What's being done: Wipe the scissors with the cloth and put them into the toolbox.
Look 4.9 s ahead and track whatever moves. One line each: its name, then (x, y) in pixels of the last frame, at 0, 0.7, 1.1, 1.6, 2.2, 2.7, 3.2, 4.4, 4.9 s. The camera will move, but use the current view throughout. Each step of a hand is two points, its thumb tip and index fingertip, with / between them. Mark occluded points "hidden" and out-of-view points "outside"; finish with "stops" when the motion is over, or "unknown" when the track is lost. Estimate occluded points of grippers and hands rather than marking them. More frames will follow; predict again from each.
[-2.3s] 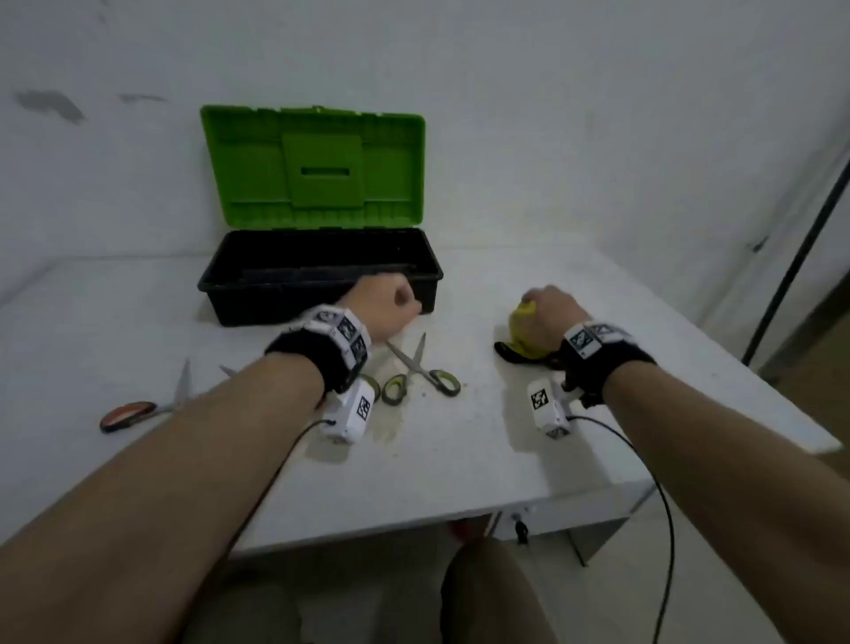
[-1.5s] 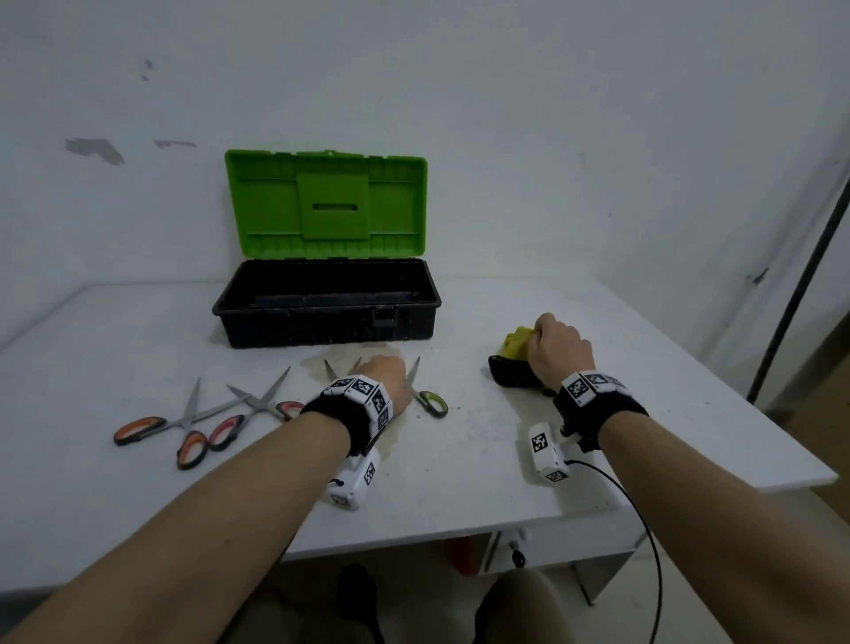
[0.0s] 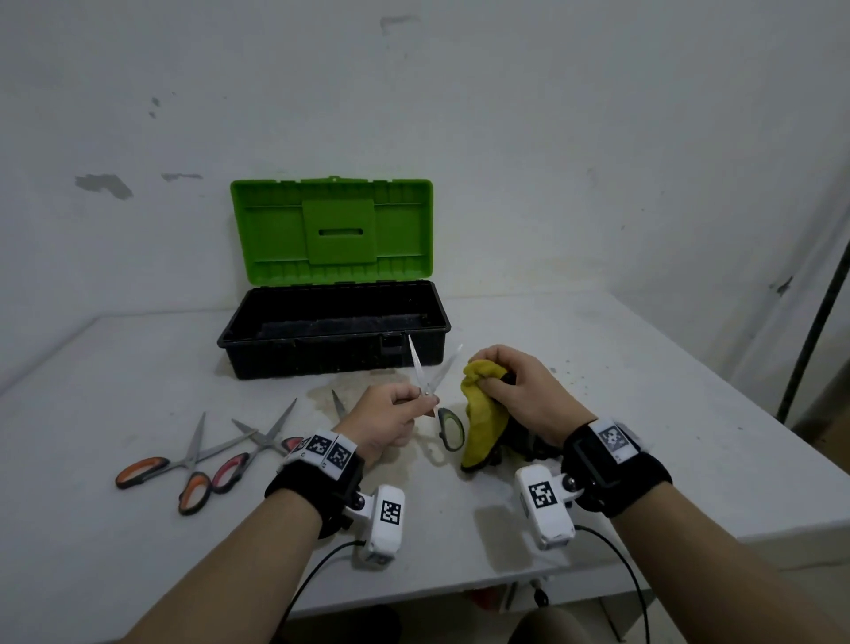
yellow and black cloth: (486, 416) (477, 422) (474, 433) (492, 402) (496, 402) (482, 408) (473, 421) (494, 402) (491, 411)
right hand: (481, 380)/(471, 369) (451, 378)/(450, 367) (445, 391)/(437, 376) (479, 351)/(472, 344) (482, 347)/(476, 344) (465, 352)/(458, 350) (450, 368)/(444, 365) (480, 343)/(477, 343) (475, 350)/(470, 351)

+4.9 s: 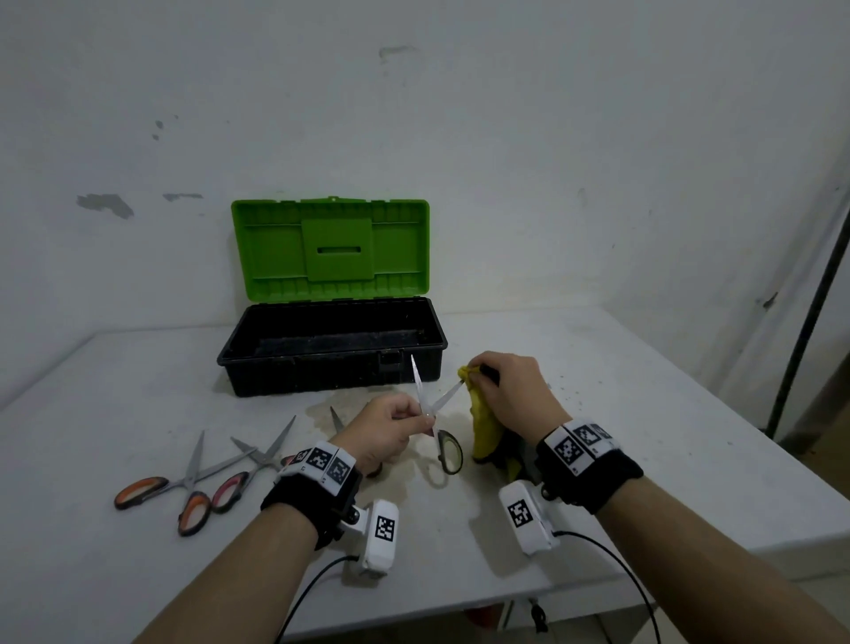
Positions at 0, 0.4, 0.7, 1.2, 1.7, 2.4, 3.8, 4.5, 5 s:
green-handled scissors: (430, 413) (435, 410) (435, 396) (422, 397) (412, 397) (416, 395) (422, 393) (425, 403) (415, 400)
yellow and black cloth: (489, 429) (479, 437) (476, 439) (468, 440) (461, 438) (456, 441) (463, 441) (474, 429) (451, 455)
left hand: (429, 419)/(424, 424) (420, 415)/(424, 404) (422, 394)/(407, 377) (418, 385)/(420, 385) (417, 383)/(427, 395) (415, 383)/(423, 398) (418, 383)/(425, 398) (419, 391)/(424, 405) (407, 373)/(425, 390)
right hand: (473, 369)/(468, 370) (458, 384)/(454, 384) (459, 382)/(456, 381) (449, 385)/(445, 381) (434, 386)/(427, 380) (440, 378)/(431, 378) (440, 383)/(436, 385) (470, 363)/(466, 367) (432, 383)/(429, 375)

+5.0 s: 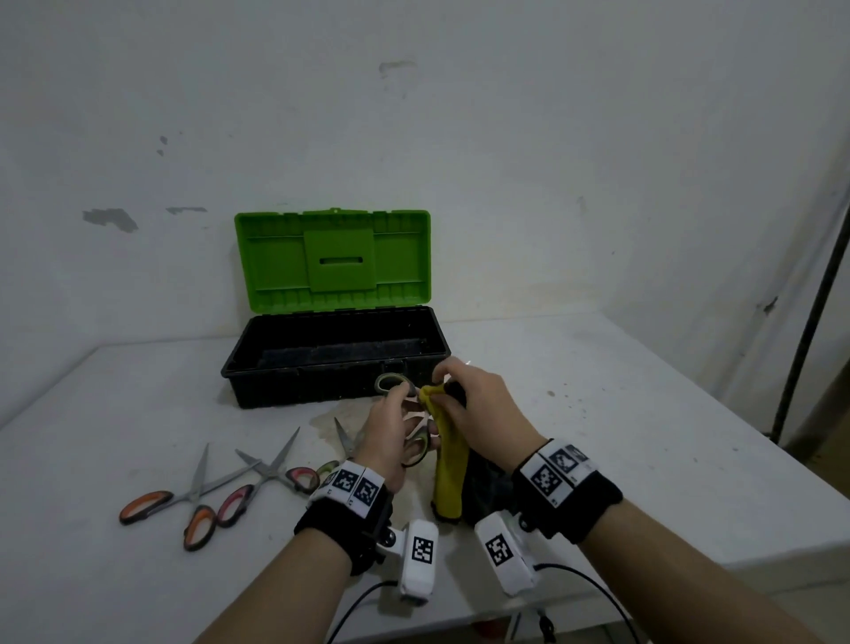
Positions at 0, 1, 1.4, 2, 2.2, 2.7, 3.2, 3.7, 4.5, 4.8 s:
green-handled scissors: (420, 410) (420, 415) (422, 418) (426, 422) (426, 421) (425, 416) (428, 415) (427, 420) (437, 412) (440, 418)
yellow and black cloth: (457, 465) (460, 475) (461, 475) (463, 474) (462, 478) (463, 482) (464, 477) (461, 482) (469, 475) (479, 464)
left hand: (411, 383)/(429, 399) (404, 383)/(430, 400) (403, 383)/(430, 404) (397, 381)/(423, 402) (404, 379)/(432, 398) (402, 379)/(432, 396) (401, 382)/(434, 404) (405, 388)/(434, 404) (438, 400)/(444, 407) (429, 402)/(438, 410)
right hand: (436, 393)/(434, 385) (438, 412)/(424, 413) (440, 414)/(425, 411) (450, 408)/(437, 409) (442, 415)/(428, 412) (446, 428)/(429, 426) (439, 416)/(438, 419) (434, 422)/(435, 423) (456, 410)/(454, 411) (470, 389)/(476, 395)

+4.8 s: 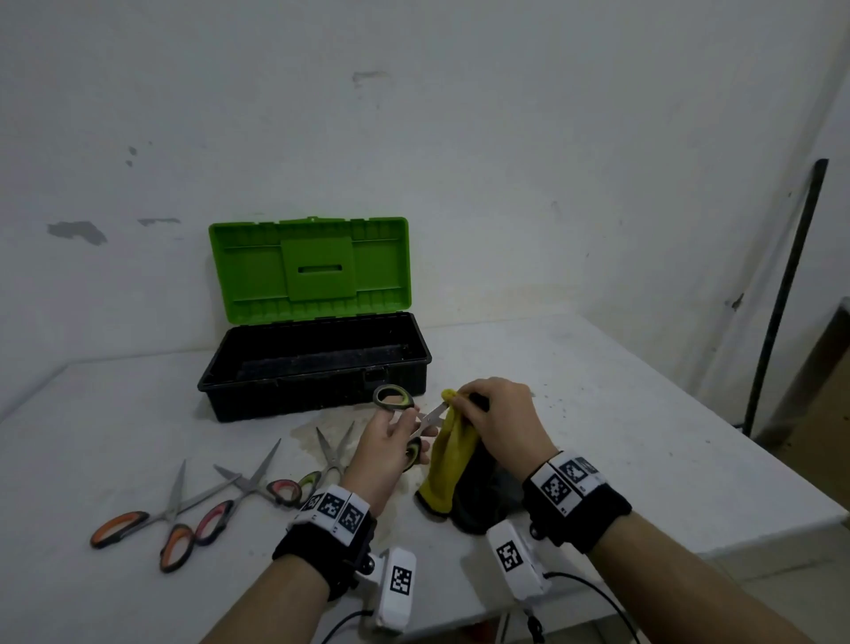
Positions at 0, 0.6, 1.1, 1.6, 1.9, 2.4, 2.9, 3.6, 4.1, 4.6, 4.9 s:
green-handled scissors: (421, 424) (406, 404) (416, 415) (424, 419) (420, 420) (426, 422) (425, 428) (429, 429) (432, 437) stops
yellow and black cloth: (461, 467) (485, 460) (479, 460) (471, 470) (463, 471) (461, 483) (484, 456) (467, 479) stops
left hand: (410, 408)/(419, 415) (362, 374)/(404, 402) (414, 409)/(412, 399) (422, 414)/(424, 411) (421, 417)/(424, 411) (428, 424)/(423, 420) (428, 432)/(419, 432) (432, 433)/(422, 434) (433, 439)/(433, 433) stops
right hand: (450, 394)/(456, 399) (491, 374)/(477, 384) (464, 397)/(460, 387) (456, 414)/(458, 405) (446, 407)/(443, 401) (437, 422)/(426, 411) (475, 385)/(468, 379) (436, 416)/(435, 415) (441, 421)/(435, 416) (450, 422)/(439, 415) (445, 411)/(447, 412)

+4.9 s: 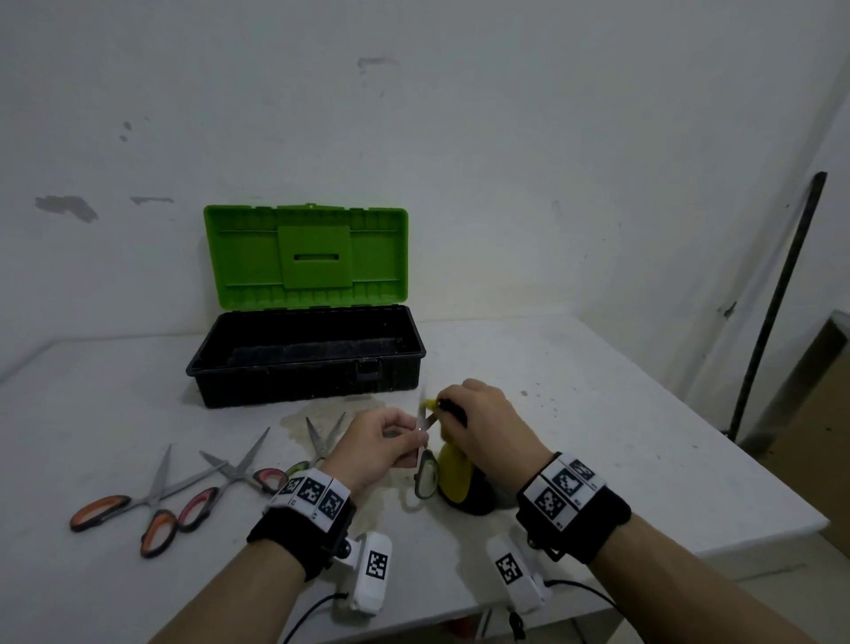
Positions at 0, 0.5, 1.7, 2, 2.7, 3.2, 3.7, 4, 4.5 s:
green-handled scissors: (422, 436) (424, 438) (415, 416) stops
yellow and black cloth: (460, 473) (457, 471) (465, 463) (452, 475) (464, 456) (461, 454) (460, 468) (468, 455) (468, 453)
left hand: (425, 436)/(421, 433) (422, 453)/(427, 436) (408, 404)/(417, 406) (409, 408)/(421, 422) (408, 409)/(417, 423) (410, 407)/(421, 418) (412, 405)/(423, 420) (410, 411)/(417, 425) (407, 410)/(416, 419)
right hand: (437, 406)/(439, 407) (435, 405)/(435, 405) (454, 395)/(447, 375) (434, 419)/(421, 410) (463, 387)/(458, 386) (465, 387)/(451, 381) (448, 399)/(435, 393) (469, 381)/(462, 376) (466, 380)/(458, 375)

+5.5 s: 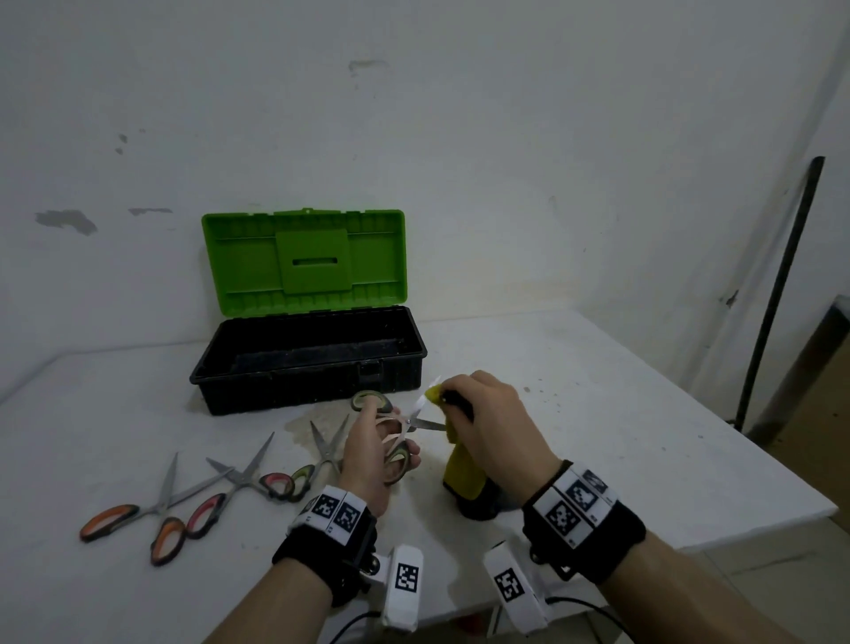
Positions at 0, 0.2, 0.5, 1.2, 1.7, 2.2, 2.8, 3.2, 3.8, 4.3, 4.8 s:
green-handled scissors: (409, 422) (407, 428) (400, 428) (405, 427) (411, 430) (411, 425) (419, 422) (423, 428) (416, 420) (386, 384) (402, 386)
yellow and black cloth: (466, 470) (449, 487) (446, 487) (447, 489) (453, 482) (451, 488) (465, 474) (457, 477) (452, 483) (483, 437) (490, 476)
left hand: (381, 398)/(406, 416) (396, 405)/(419, 416) (376, 395)/(406, 408) (383, 397)/(411, 401) (384, 397)/(409, 410) (388, 397)/(412, 402) (385, 397)/(408, 407) (393, 402)/(412, 413) (386, 398)/(404, 405) (345, 372)/(370, 378) (379, 385)/(364, 397)
right hand: (445, 399)/(436, 395) (418, 424)/(404, 417) (415, 427)/(404, 418) (416, 427)/(407, 422) (431, 422)/(423, 418) (423, 439)/(408, 436) (454, 414)/(439, 410) (447, 414)/(435, 405) (440, 427)/(426, 417) (478, 369)/(479, 369) (431, 414)/(434, 416)

